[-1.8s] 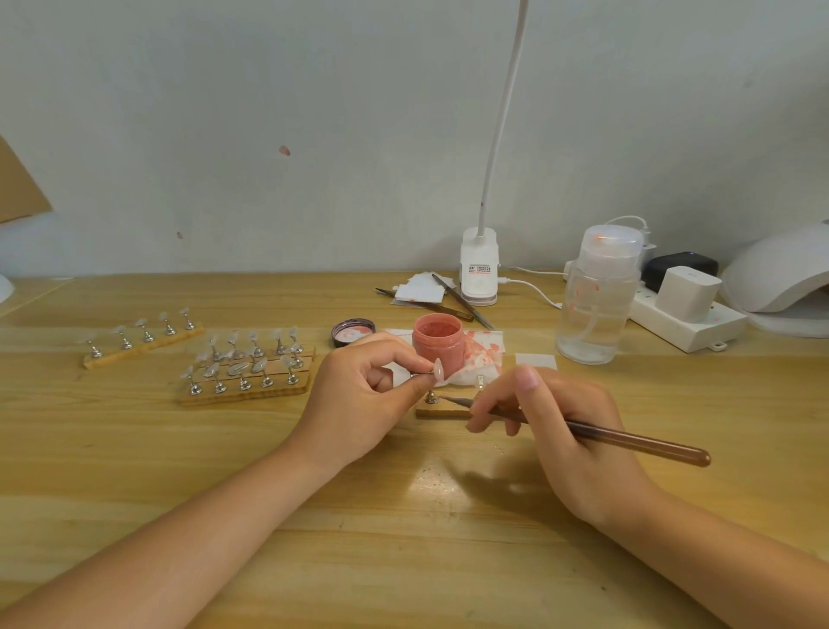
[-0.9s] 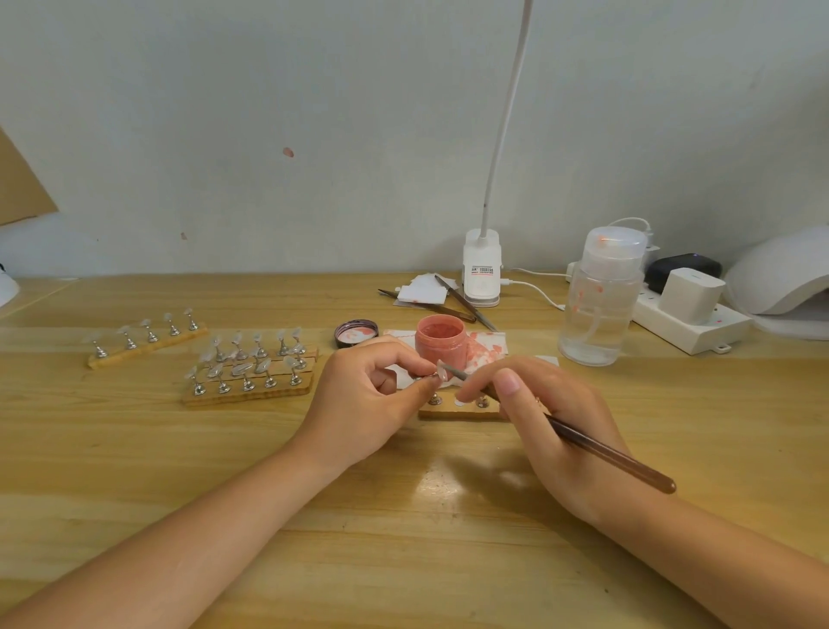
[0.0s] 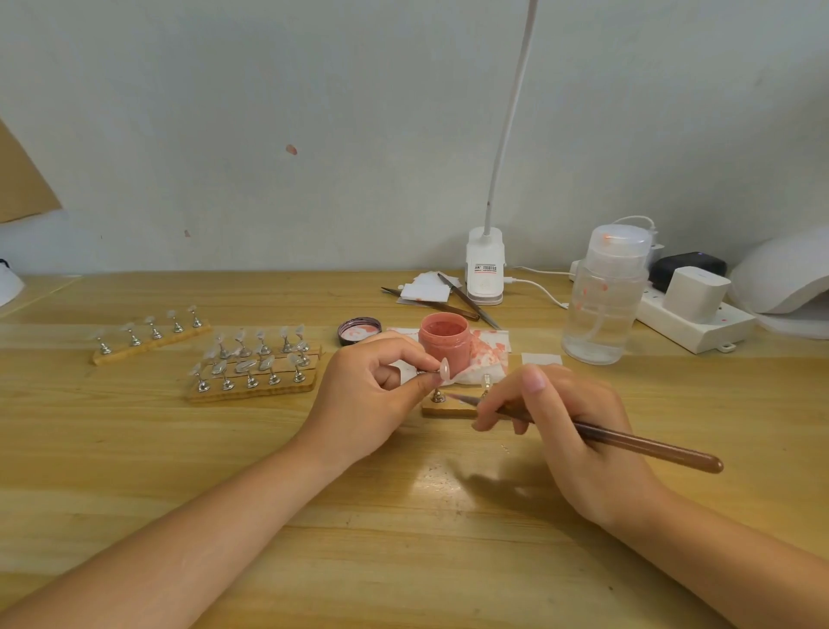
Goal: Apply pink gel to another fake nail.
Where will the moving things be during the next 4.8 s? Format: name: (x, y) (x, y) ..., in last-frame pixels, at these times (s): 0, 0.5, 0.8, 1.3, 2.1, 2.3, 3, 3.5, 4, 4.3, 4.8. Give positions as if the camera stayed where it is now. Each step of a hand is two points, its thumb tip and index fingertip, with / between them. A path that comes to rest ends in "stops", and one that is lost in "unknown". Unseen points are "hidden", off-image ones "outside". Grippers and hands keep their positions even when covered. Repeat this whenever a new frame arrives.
brown-handled nail brush: (586, 432) (569, 418) (592, 420) (535, 414) (549, 408) (544, 409) (528, 422) (541, 419) (534, 435) stops
fake nail on metal peg: (443, 370) (443, 367) (442, 362) (458, 375) (485, 368) (479, 372) (466, 388) (459, 388) stops
left hand: (447, 375)/(444, 374) (448, 372)/(443, 370) (447, 370)/(452, 361) (461, 384)/(479, 365) (477, 413)/(448, 357) (466, 409)/(446, 368) (467, 410)/(459, 370) (463, 412)/(455, 370) (460, 410)/(446, 369) (463, 412)/(454, 360) (473, 394)/(475, 385)
right hand: (524, 356)/(474, 411) (516, 357)/(469, 389) (516, 360)/(485, 370) (452, 399)/(464, 345) (478, 377)/(486, 349) (467, 381)/(481, 353) (459, 403)/(466, 373) (471, 408)/(482, 369) (477, 411)/(477, 382) (475, 406)/(476, 376) (458, 406)/(462, 367)

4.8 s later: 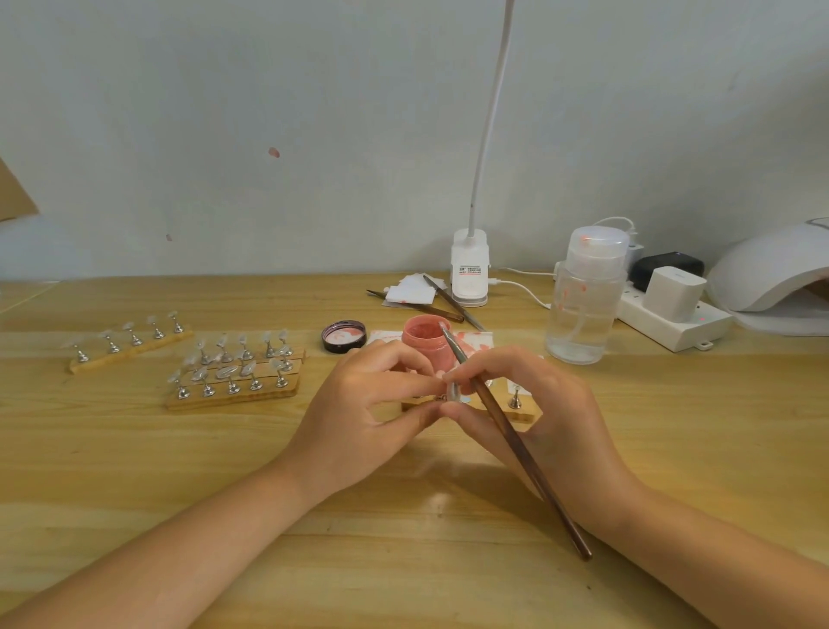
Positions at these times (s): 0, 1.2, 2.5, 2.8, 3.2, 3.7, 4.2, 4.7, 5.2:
brown-handled nail brush: (514, 440) (463, 263) (520, 255) (563, 255) (588, 409) (578, 423) (569, 435) (590, 440) (574, 437)
fake nail on metal peg: (452, 390) (406, 348) (409, 348) (413, 351) (434, 370) (436, 374) stops
left hand: (453, 396)/(456, 387) (411, 357)/(423, 349) (410, 362)/(419, 355) (414, 365)/(423, 359) (429, 382)/(442, 371) (432, 385)/(446, 375) (435, 384)/(450, 374) stops
right hand: (437, 409)/(441, 370) (408, 268)/(438, 292) (475, 231)/(493, 274) (508, 216)/(493, 248) (508, 352)/(492, 371) unknown

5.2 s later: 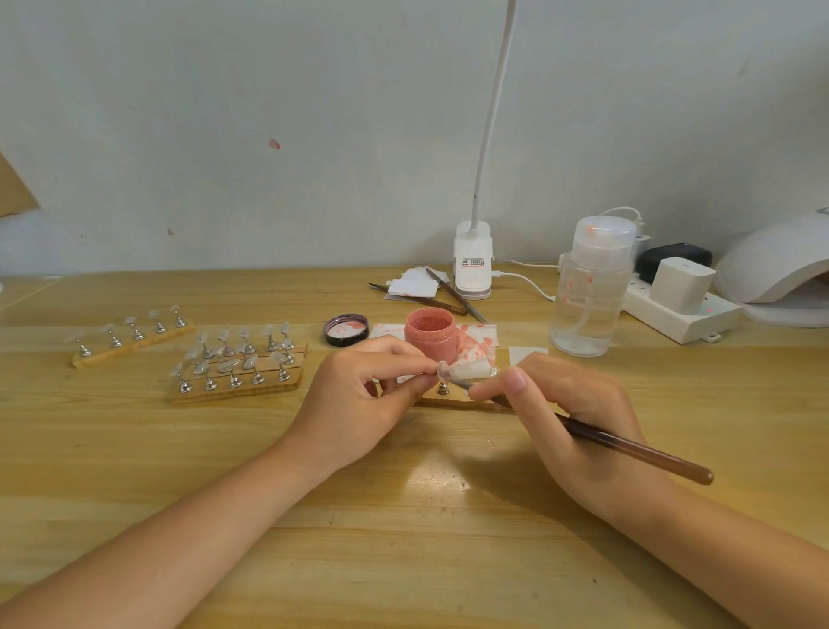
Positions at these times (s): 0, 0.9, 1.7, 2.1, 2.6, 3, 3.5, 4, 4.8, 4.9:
brown-handled nail brush: (580, 429) (610, 423) (578, 427) (573, 425) (584, 433) (586, 430) (585, 421) (572, 423) (573, 418) (583, 427)
left hand: (435, 380)/(454, 361) (437, 377)/(449, 360) (447, 378)/(445, 364) (443, 380)/(443, 368) (442, 378)/(441, 373) (442, 378)/(441, 371) (444, 378)/(443, 368) (443, 379)/(443, 366) (437, 370)/(445, 350) (435, 369)/(445, 352)
right hand: (513, 359)/(461, 385) (546, 350)/(487, 394) (513, 354)/(466, 378) (500, 362)/(463, 382) (509, 364)/(462, 405) (511, 361)/(464, 396) (514, 351)/(471, 378) (500, 362)/(460, 386) (484, 371)/(466, 383) (493, 364)/(467, 393)

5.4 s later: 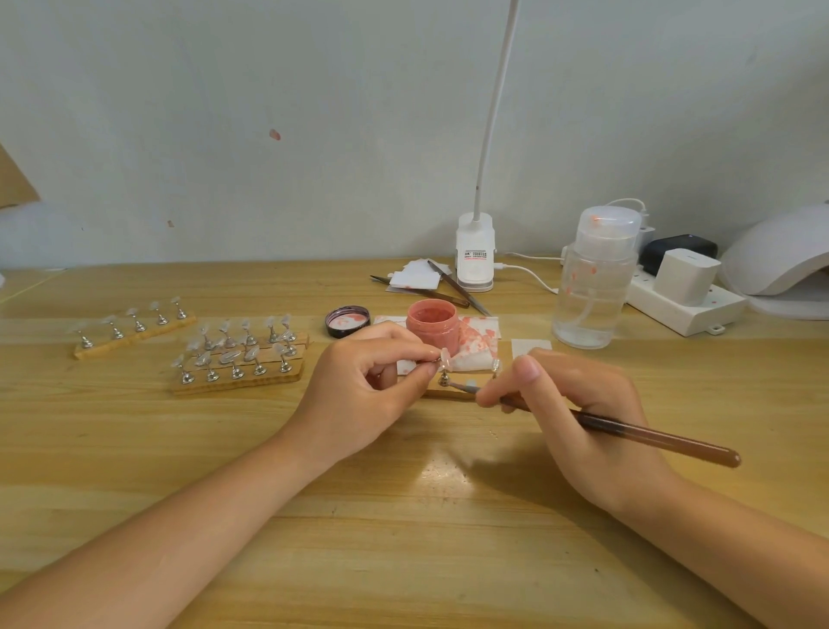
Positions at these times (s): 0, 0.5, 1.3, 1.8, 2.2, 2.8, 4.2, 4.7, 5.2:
brown-handled nail brush: (593, 421) (579, 420) (572, 424) (583, 414) (604, 401) (600, 414) (586, 408) (606, 402) (597, 403)
left hand: (435, 366)/(449, 351) (436, 371)/(451, 361) (436, 376)/(450, 367) (433, 372)/(449, 363) (443, 375)/(458, 366) stops
right hand: (520, 349)/(470, 389) (507, 348)/(465, 373) (494, 358)/(462, 378) (477, 364)/(481, 348) (506, 360)/(515, 375) (490, 362)/(510, 396) (480, 362)/(495, 386) (517, 348)/(491, 397) (514, 342)/(482, 376)

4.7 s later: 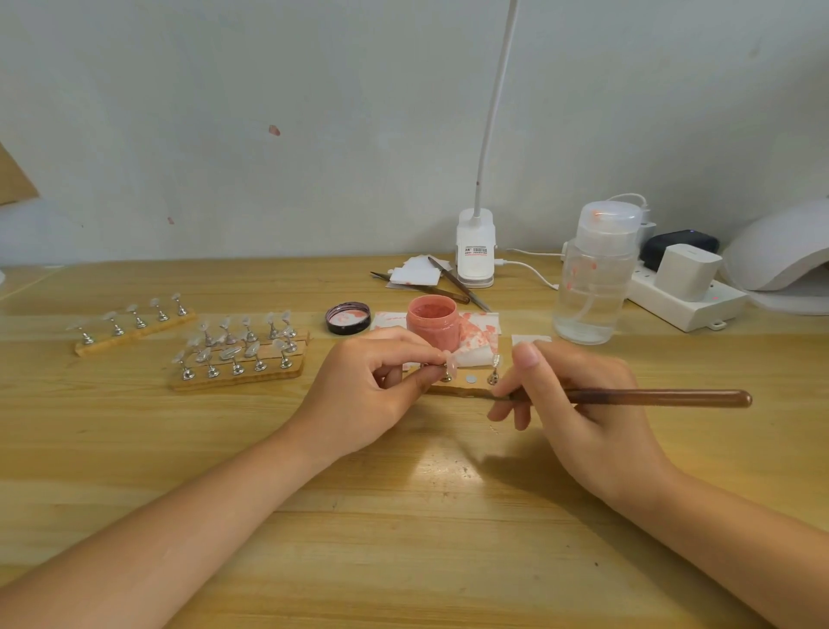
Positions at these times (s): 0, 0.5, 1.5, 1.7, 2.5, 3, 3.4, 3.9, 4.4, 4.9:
brown-handled nail brush: (606, 397) (597, 398) (591, 398) (604, 395) (590, 406) (602, 404) (592, 403) (591, 401) (598, 404) (601, 400)
left hand: (442, 372)/(460, 362) (443, 373)/(461, 360) (440, 376)/(459, 363) (440, 373)/(459, 359) (449, 376)/(445, 371) (451, 376)/(450, 371) (450, 379)/(447, 372) (450, 380)/(449, 369) (447, 374)/(461, 366) (448, 369)/(462, 357)
right hand: (517, 343)/(491, 392) (514, 337)/(483, 371) (514, 337)/(478, 374) (521, 341)/(490, 395) (492, 355)/(480, 383) (503, 350)/(482, 386) (501, 347)/(479, 376) (500, 356)/(478, 397) (510, 340)/(481, 367) (519, 336)/(484, 366)

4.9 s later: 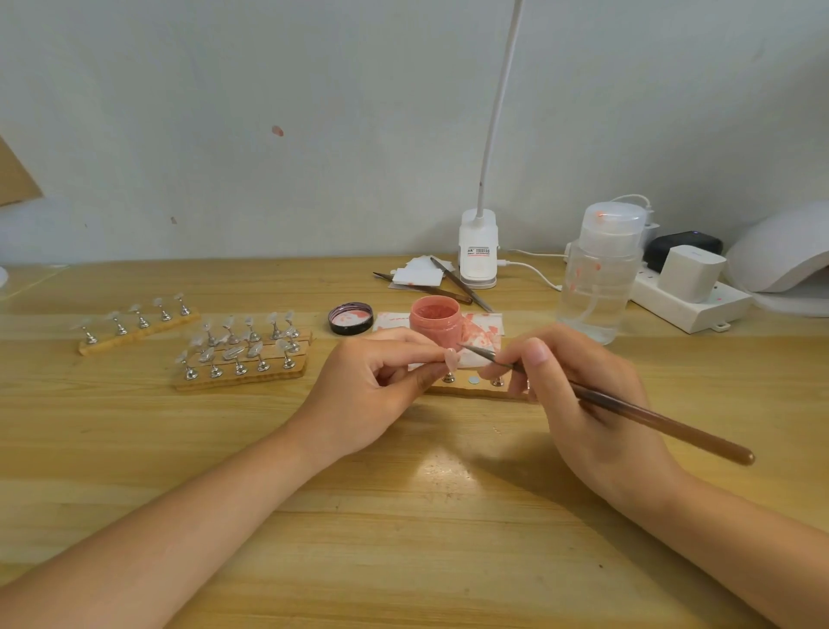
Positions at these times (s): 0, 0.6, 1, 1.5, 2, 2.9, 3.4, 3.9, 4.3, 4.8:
left hand: (451, 370)/(466, 358) (445, 380)/(468, 373) (443, 383)/(465, 375) (445, 381)/(466, 373) (443, 386)/(464, 381) (446, 389)/(465, 383) (447, 386)/(465, 383) (447, 384)/(469, 379) (447, 382)/(466, 375) (445, 382)/(466, 372)
right hand: (523, 337)/(488, 367) (534, 341)/(494, 386) (532, 338)/(495, 383) (524, 339)/(489, 384) (535, 339)/(497, 389) (539, 336)/(498, 393) (528, 332)/(486, 378) (541, 337)/(495, 392) (549, 332)/(500, 386) (530, 333)/(484, 375)

